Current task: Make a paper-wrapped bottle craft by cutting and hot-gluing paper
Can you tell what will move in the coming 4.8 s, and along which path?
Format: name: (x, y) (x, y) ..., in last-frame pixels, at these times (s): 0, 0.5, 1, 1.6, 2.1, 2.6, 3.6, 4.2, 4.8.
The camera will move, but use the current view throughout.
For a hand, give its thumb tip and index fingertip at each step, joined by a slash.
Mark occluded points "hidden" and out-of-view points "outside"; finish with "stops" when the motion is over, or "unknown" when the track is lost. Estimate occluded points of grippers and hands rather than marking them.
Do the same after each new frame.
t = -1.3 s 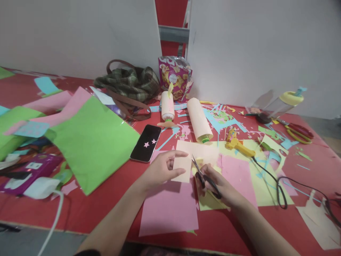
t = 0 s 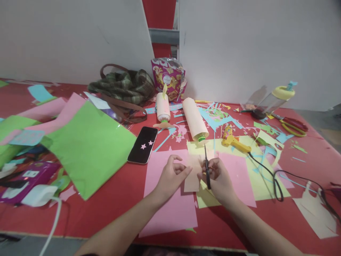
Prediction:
left hand: (193, 168)/(185, 164) (195, 172)/(197, 171) (197, 173)/(198, 172) (192, 168)/(193, 166) (191, 166)/(190, 171) (191, 167)/(191, 169) (192, 168)/(191, 171) (197, 175)/(190, 182) (194, 171)/(192, 176)

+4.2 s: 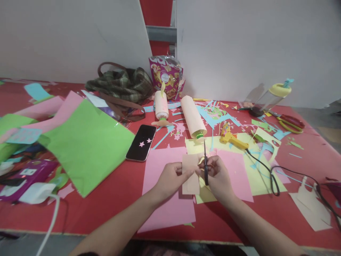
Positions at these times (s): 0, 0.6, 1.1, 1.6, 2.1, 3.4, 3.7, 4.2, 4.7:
black-handled scissors: (206, 166) (205, 165) (199, 170) (207, 180) (203, 178) (201, 180) stops
cream paper sheet: (194, 168) (192, 162) (186, 156) (185, 156) (190, 162) stops
left hand: (195, 171)/(187, 178) (191, 167)/(190, 172) (185, 160)/(185, 160) (183, 159)/(184, 155) (189, 166)/(191, 159) (190, 166)/(191, 164) stops
right hand: (197, 171)/(209, 166) (196, 171)/(208, 166) (194, 175)/(204, 171) (205, 181)/(211, 180) (204, 179)/(203, 179) (200, 181)/(202, 182) (199, 181)/(202, 183) stops

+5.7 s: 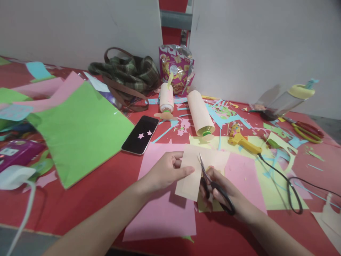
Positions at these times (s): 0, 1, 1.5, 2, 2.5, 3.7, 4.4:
black-handled scissors: (210, 185) (211, 189) (211, 191) (210, 190) (210, 192) (210, 196) (209, 197)
cream paper sheet: (197, 165) (194, 168) (192, 169) (191, 171) (188, 174) (187, 177) (194, 176)
right hand: (214, 192)/(210, 190) (215, 198)/(214, 190) (217, 198)/(211, 194) (216, 199)/(212, 194) (215, 201)/(214, 194) (214, 209)/(217, 195) (212, 207)/(215, 197)

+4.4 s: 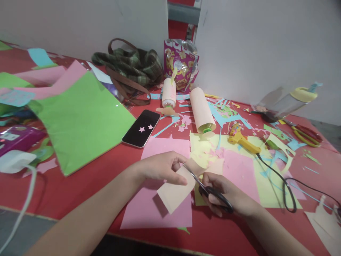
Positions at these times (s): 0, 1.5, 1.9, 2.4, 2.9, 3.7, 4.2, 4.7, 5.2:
black-handled scissors: (207, 191) (209, 180) (224, 167) (222, 168) (212, 177) (210, 179) stops
cream paper sheet: (193, 171) (211, 152) stops
small cream paper cutout: hidden (185, 198) (199, 170) (197, 170) (188, 153) (189, 157) stops
left hand: (188, 185)/(196, 175) (197, 186)/(203, 169) (201, 168)/(198, 174) (204, 173)/(203, 186) (192, 157)/(190, 178) (193, 161)/(191, 177) (193, 161)/(191, 178) (193, 161)/(190, 180) (194, 162)/(191, 181)
right hand: (209, 200)/(212, 191) (199, 187)/(214, 182) (211, 171)/(225, 173) (209, 173)/(221, 174) (216, 187)/(214, 183) (216, 189)/(212, 187) (210, 184)/(210, 186) stops

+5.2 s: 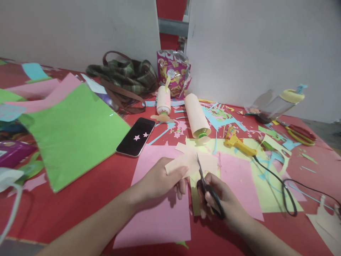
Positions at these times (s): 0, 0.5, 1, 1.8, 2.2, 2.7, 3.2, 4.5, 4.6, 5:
black-handled scissors: (206, 186) (206, 187) (206, 189) (205, 194) (206, 194) (205, 194) (205, 195) (206, 200) stops
small cream paper cutout: (183, 164) (184, 165) (181, 167) (178, 170) (179, 173) (179, 174) (178, 175) (177, 180) (177, 180) (178, 182)
left hand: (189, 169)/(186, 190) (190, 172)/(186, 191) (187, 172)/(178, 192) (181, 175)/(174, 195) (183, 178)/(172, 203) (182, 180)/(171, 204) (180, 180)/(165, 203) (177, 185)/(158, 207) (177, 186)/(159, 208) (180, 189)/(162, 210)
right hand: (205, 193)/(209, 194) (205, 193)/(210, 194) (205, 197)/(212, 196) (207, 204)/(209, 198) (211, 205)/(210, 199) (212, 205)/(210, 201) (213, 205)/(209, 203) (209, 216)/(211, 201) stops

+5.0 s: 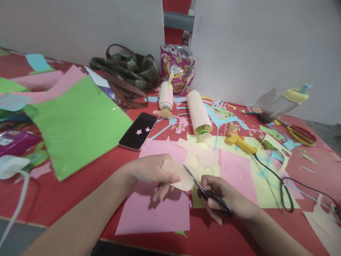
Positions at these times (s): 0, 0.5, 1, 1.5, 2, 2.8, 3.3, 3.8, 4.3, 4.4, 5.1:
black-handled scissors: (206, 193) (205, 192) (207, 193) (204, 192) (213, 179) (207, 183) (226, 169) (217, 174) (210, 185) (208, 186) (204, 185)
small cream paper cutout: (179, 175) (179, 175) (180, 178) (182, 180) (180, 162) (190, 194) (205, 166) (197, 169) (179, 148) (181, 150) (187, 159)
left hand: (181, 181)/(163, 200) (180, 181)/(163, 200) (181, 185)/(163, 204) (183, 186)/(169, 204) (185, 169)/(182, 182) (191, 197)/(177, 214) (196, 169)/(188, 181) (199, 175)/(187, 198) (184, 152)/(175, 177) (184, 154)/(175, 179) (186, 163)/(175, 180)
right hand: (208, 205)/(209, 194) (209, 206)/(210, 194) (210, 206)/(211, 195) (207, 206)/(209, 194) (217, 185)/(216, 180) (194, 199)/(208, 178) (211, 174)/(226, 166) (204, 178)/(217, 169) (215, 192)/(210, 186) (214, 196)/(208, 187) (211, 194)/(205, 190)

